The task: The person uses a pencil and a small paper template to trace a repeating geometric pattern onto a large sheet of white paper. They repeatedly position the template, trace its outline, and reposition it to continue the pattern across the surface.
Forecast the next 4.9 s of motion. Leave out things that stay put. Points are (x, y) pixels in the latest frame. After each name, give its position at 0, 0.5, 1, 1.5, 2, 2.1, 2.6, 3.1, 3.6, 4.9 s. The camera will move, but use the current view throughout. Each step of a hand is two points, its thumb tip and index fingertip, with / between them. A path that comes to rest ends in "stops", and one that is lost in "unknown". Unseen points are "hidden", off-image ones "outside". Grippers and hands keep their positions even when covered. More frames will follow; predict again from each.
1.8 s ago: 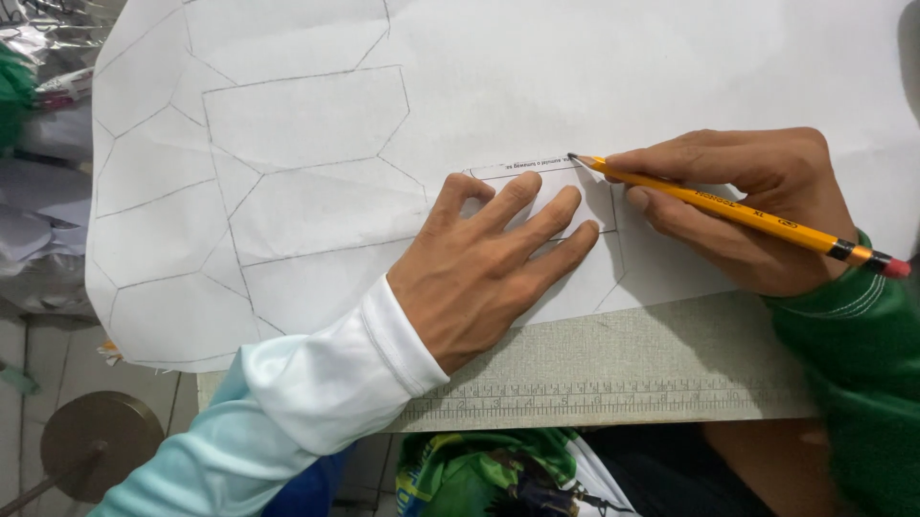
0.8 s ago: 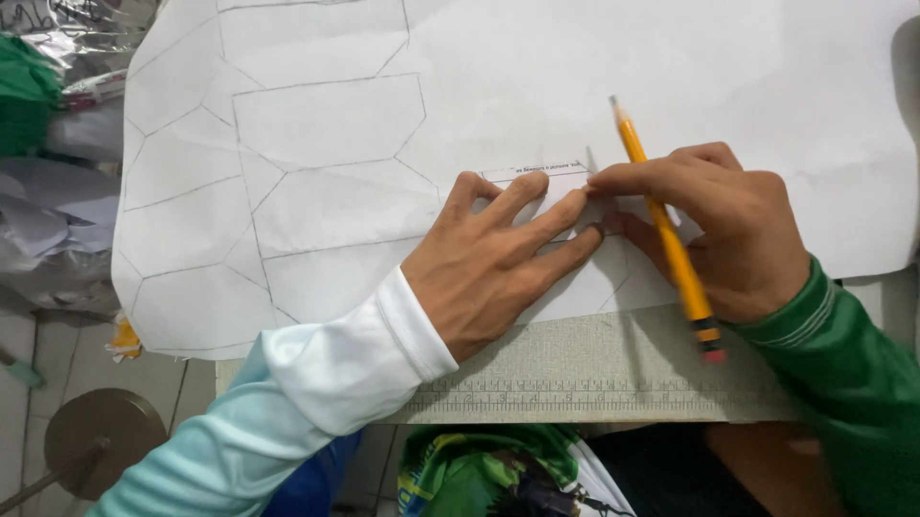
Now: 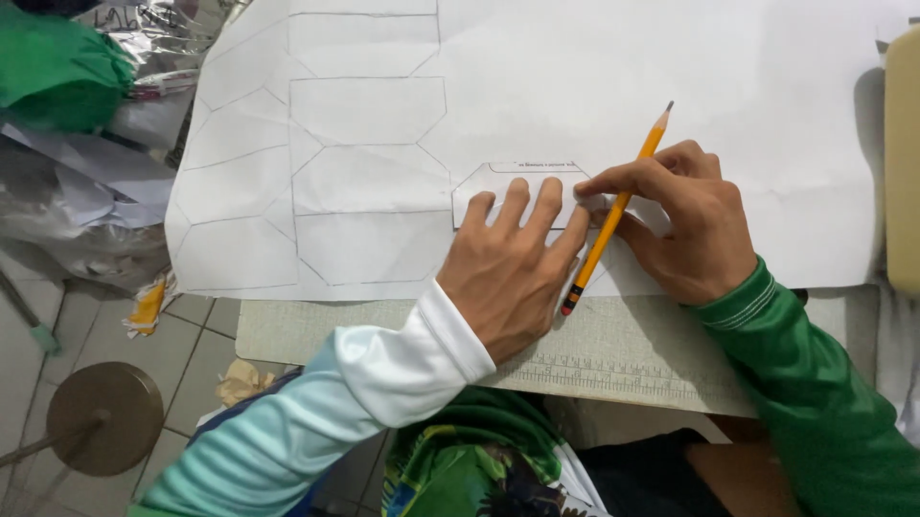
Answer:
yellow pencil: (620, 208) (622, 207) (622, 204) (750, 123) (645, 111) (631, 115) (612, 110) (702, 115) (701, 88) (536, 58)
left hand: (555, 253)/(575, 203) (569, 252)/(568, 198) (560, 261)/(571, 202) (567, 265)/(570, 204) (569, 262)/(569, 205) (569, 262)/(569, 206) (568, 262)/(568, 209) (566, 263)/(571, 202) (567, 267)/(568, 202) (573, 269)/(569, 204)
right hand: (601, 206)/(590, 187) (596, 207)/(586, 184) (601, 205)/(586, 183) (702, 122)/(669, 101) (553, 133)/(556, 131) (541, 139)/(548, 135) (527, 133)/(530, 131) (598, 139)/(602, 135) (612, 98)/(617, 104) (470, 110)/(484, 127)

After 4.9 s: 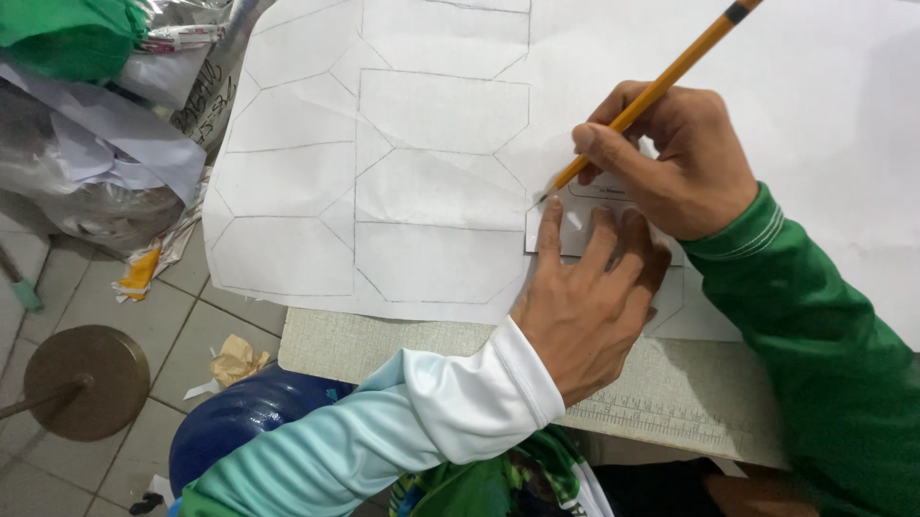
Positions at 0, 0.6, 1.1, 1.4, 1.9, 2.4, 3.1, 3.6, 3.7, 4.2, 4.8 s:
yellow pencil: (664, 83) (703, 77) (743, 197) (728, 210) (829, 180) (810, 217) (756, 110) (762, 124) (746, 114) (724, 135) (720, 146)
small paper template: (604, 220) (605, 222) (612, 227) (630, 225) (697, 171) (717, 174) (673, 144) (663, 134) (646, 145) (617, 148) (623, 150)
left hand: (652, 308)/(661, 240) (647, 298)/(653, 243) (637, 288)/(660, 234) (563, 217)/(653, 188) (507, 27)/(532, 11) (547, 90)/(555, 64) (556, 58)/(572, 41) (556, 59)/(569, 44) (564, 65)/(574, 50) (585, 138)/(586, 105) (597, 148)/(588, 108)
right hand: (576, 130)/(584, 148) (621, 106)/(628, 122) (731, 196)/(721, 182) (673, 235)/(699, 199) (791, 202)/(804, 158) (757, 197)/(777, 192) (654, 116)/(746, 102) (693, 150)/(727, 83) (671, 164)/(716, 102) (660, 158)/(686, 112) (668, 168)/(689, 113)

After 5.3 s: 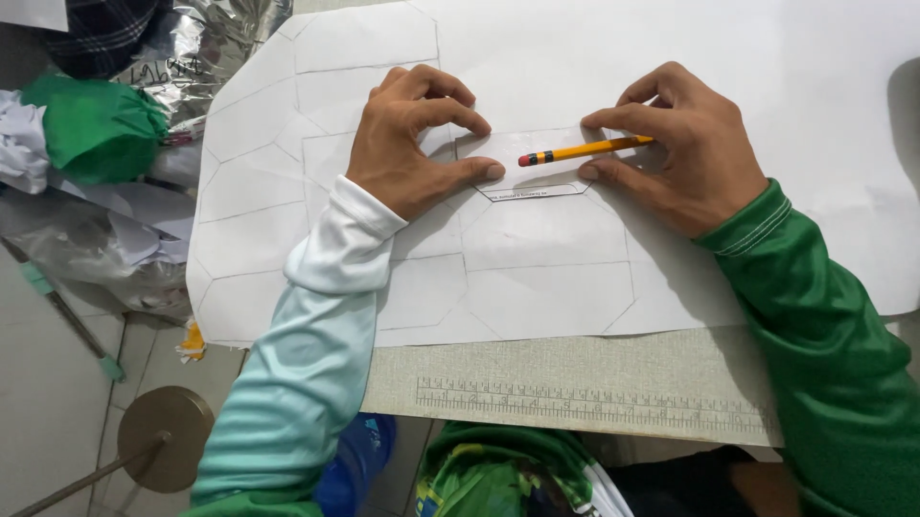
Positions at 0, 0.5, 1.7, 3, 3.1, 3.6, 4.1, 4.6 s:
yellow pencil: (621, 144) (617, 143) (624, 146) (619, 159) (619, 158) (637, 134) (727, 165) (697, 196)
left hand: (507, 170)/(486, 134) (503, 171)/(484, 135) (511, 171)/(529, 172) (547, 185)/(561, 165) (543, 186)/(570, 167) (549, 179)/(592, 150) (564, 173)/(597, 166) (562, 173)/(602, 162)
right hand: (583, 169)/(585, 117) (580, 170)/(585, 117) (583, 167)/(585, 110) (599, 156)/(591, 143) (599, 156)/(591, 142) (625, 133)/(617, 112) (681, 141)/(681, 108) (668, 176)/(658, 151)

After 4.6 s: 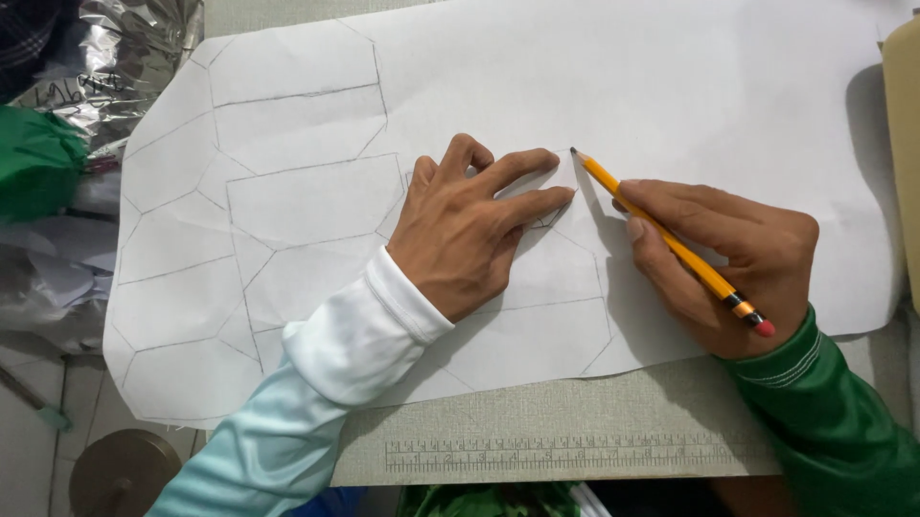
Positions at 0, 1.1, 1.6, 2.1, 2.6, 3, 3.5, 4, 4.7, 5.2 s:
yellow pencil: (671, 241) (673, 242) (701, 280) (735, 180) (701, 174) (728, 147) (709, 171) (700, 166) (596, 199) (596, 194)
left hand: (525, 213)/(567, 199) (527, 210)/(561, 207) (516, 212)/(561, 205) (524, 211)/(555, 209) (531, 215)/(555, 213) (529, 213)/(558, 210) (527, 216)/(557, 212) (528, 213)/(557, 212) (525, 221)/(533, 192) (592, 291)/(537, 198)
right hand: (639, 218)/(626, 191) (632, 218)/(625, 196) (645, 246)/(635, 223) (642, 185)/(655, 193) (609, 171)/(625, 201) (635, 143)/(654, 159) (615, 169)/(629, 188) (635, 156)/(624, 119) (571, 193)/(565, 171) (571, 195)/(564, 169)

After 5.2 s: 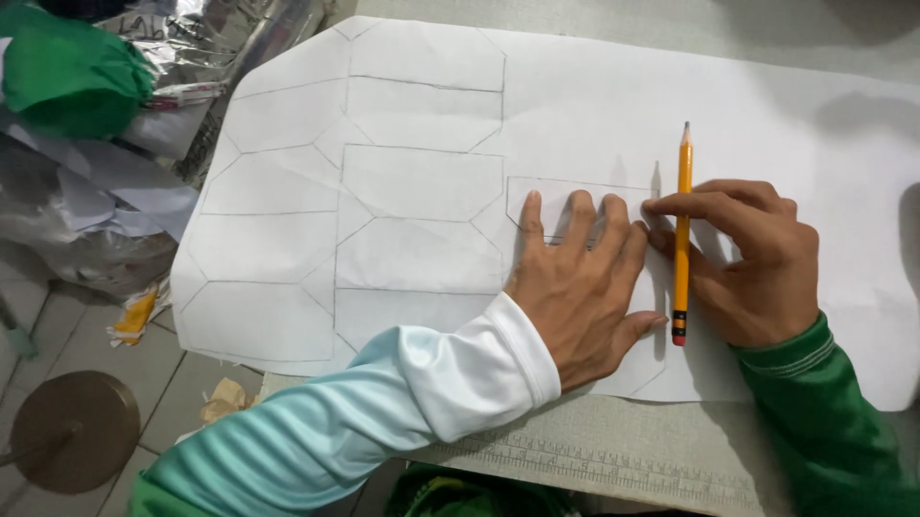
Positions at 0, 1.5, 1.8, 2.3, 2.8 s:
yellow pencil: (683, 234) (648, 140) (722, 142) (825, 174) (827, 178)
right hand: (655, 230)/(659, 206) (566, 154)/(561, 154) (621, 160)/(619, 157) (727, 177)/(721, 174) (739, 176)/(731, 172)

